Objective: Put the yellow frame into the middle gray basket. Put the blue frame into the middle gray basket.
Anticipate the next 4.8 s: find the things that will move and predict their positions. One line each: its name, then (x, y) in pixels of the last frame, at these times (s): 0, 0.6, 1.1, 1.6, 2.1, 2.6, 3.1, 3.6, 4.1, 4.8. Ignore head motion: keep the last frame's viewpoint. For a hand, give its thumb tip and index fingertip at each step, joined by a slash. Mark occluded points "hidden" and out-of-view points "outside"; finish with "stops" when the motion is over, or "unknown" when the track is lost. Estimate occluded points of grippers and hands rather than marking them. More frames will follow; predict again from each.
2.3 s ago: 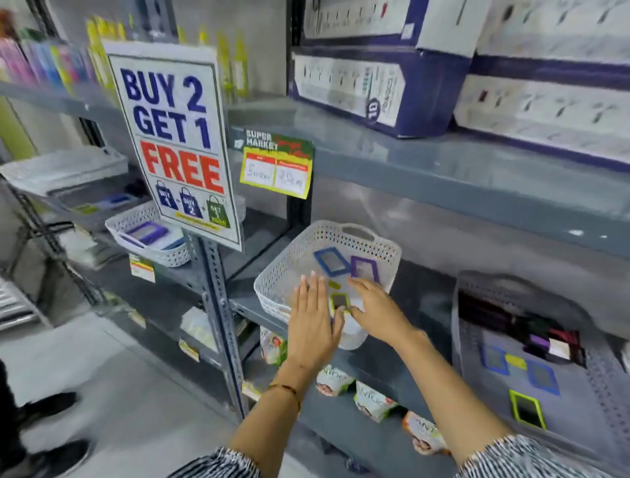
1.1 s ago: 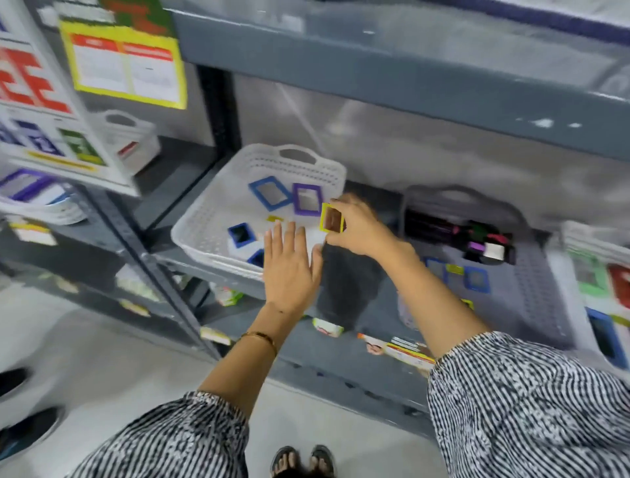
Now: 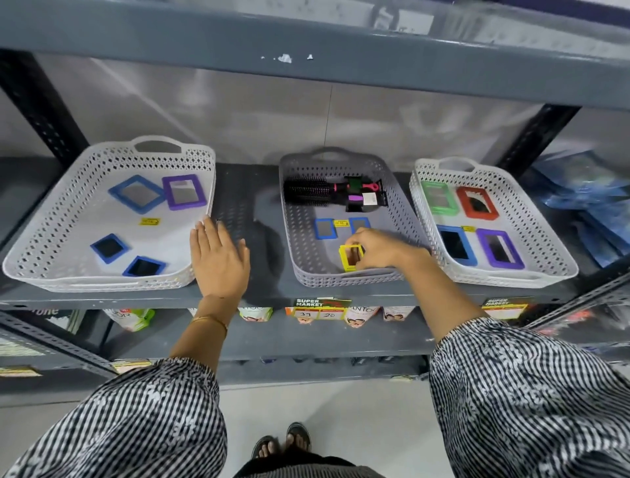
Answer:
small blue frame: (109, 247) (109, 247) (109, 247) (109, 247) (105, 250) (120, 220) (302, 196) (364, 223) stops
left hand: (240, 241)/(215, 224) (241, 241)/(215, 225) (225, 224)/(199, 211) (87, 251)/(48, 251) (74, 262)/(58, 255) (79, 257)/(58, 251) (233, 216)/(208, 208) (240, 229)/(213, 218) stops
right hand: (360, 266)/(351, 252) (359, 267)/(350, 253) (322, 234)/(310, 211) (146, 233)/(127, 211) (117, 261)/(109, 249) (130, 233)/(131, 221) (303, 212)/(304, 192) (368, 231)/(364, 228) (366, 234)/(360, 227) (366, 235)/(356, 208)

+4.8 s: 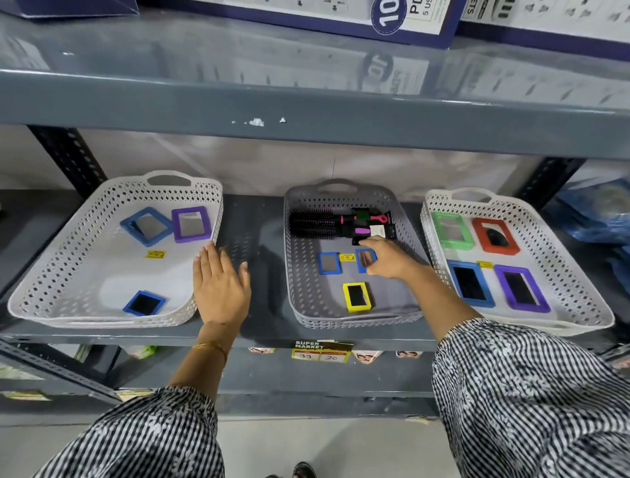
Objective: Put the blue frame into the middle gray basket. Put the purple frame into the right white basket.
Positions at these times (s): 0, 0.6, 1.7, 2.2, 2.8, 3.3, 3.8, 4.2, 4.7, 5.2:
small blue frame: (145, 304) hidden (166, 258) (310, 236) (330, 260) stops
purple frame: (191, 224) (191, 224) (191, 224) (191, 224) (191, 224) (191, 224) (191, 224) (183, 224) (196, 221) (249, 198)
left hand: (242, 264)/(218, 252) (135, 267)/(103, 258) (120, 280)/(95, 274) (234, 247)/(210, 241) (236, 252)/(211, 242) (237, 254)/(212, 241) (226, 245)/(202, 233) (136, 247)/(112, 249) (135, 251)/(110, 247) (225, 243)/(210, 236)
right hand: (372, 270)/(363, 242) (223, 241)/(208, 221) (180, 275)/(158, 248) (318, 260)/(313, 239) (344, 282)/(339, 271) (340, 279)/(329, 250) (314, 258)/(306, 226) (167, 216)/(182, 220) (170, 239)/(200, 217) (237, 223)/(264, 197)

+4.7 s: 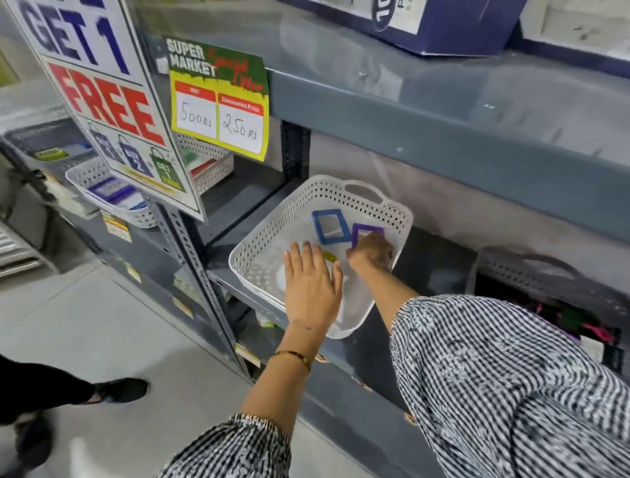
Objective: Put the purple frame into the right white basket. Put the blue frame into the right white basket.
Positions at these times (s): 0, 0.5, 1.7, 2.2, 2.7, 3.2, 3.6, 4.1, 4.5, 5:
purple frame: (367, 238) (457, 250) outside outside stops
large blue frame: (331, 226) (331, 226) (331, 226) (331, 226) (331, 226) (330, 224) (333, 226) (394, 226) outside outside
left hand: (338, 260)/(312, 243) (433, 297)/(406, 275) outside outside (433, 308)/(400, 283) (304, 255)/(286, 240) (306, 258)/(292, 248) (380, 264)/(358, 242) outside outside
right hand: (346, 248)/(377, 237) (441, 274)/(480, 258) outside outside (453, 286)/(477, 257) (321, 235)/(343, 228) (312, 236)/(344, 225) (385, 251)/(417, 232) outside outside

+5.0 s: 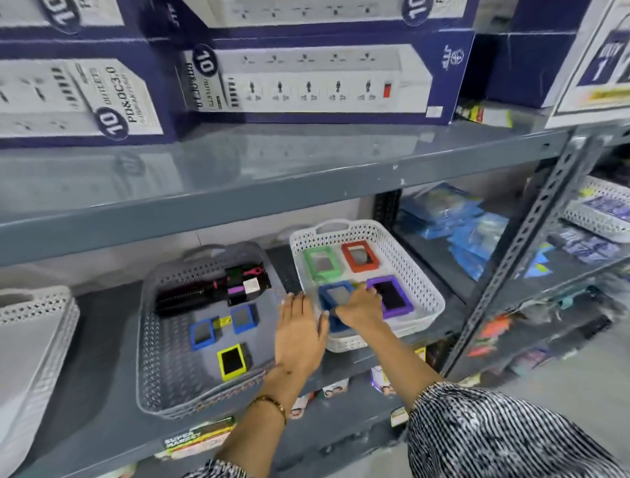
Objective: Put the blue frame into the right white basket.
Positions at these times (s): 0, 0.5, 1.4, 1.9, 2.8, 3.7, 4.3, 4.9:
left hand: (324, 312)/(306, 302) (319, 301)/(319, 290) (325, 316)/(328, 308) (323, 315)/(324, 307) (360, 305)/(343, 291) (358, 306)/(344, 295) (357, 305)/(344, 295) (336, 296)/(325, 290)
right hand: (333, 309)/(365, 286) (347, 302)/(359, 301) (362, 308)/(367, 299) (363, 309)/(365, 302) (365, 312)/(395, 293) (373, 311)/(396, 285) (372, 313)/(392, 287) (362, 275)/(377, 264)

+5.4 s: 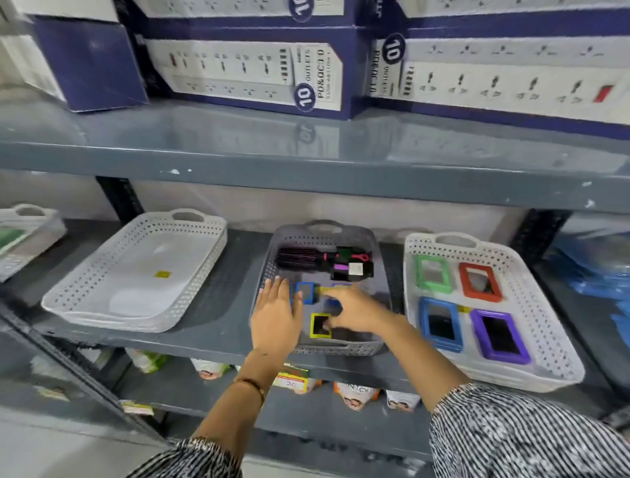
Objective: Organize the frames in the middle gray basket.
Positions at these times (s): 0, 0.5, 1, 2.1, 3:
small yellow frame: (321, 325) (318, 325) (319, 324) (307, 323) hidden
gray perforated basket: (323, 288) (323, 288) (323, 288) (313, 296) (310, 296)
left hand: (297, 292)/(283, 277) (285, 302)/(272, 289) (285, 301)/(273, 289) (329, 340)/(341, 336) (310, 346)/(323, 343)
right hand: (325, 324)/(320, 293) (328, 332)/(322, 319) (326, 333)/(322, 321) (438, 358)/(433, 346) (446, 365)/(439, 350)

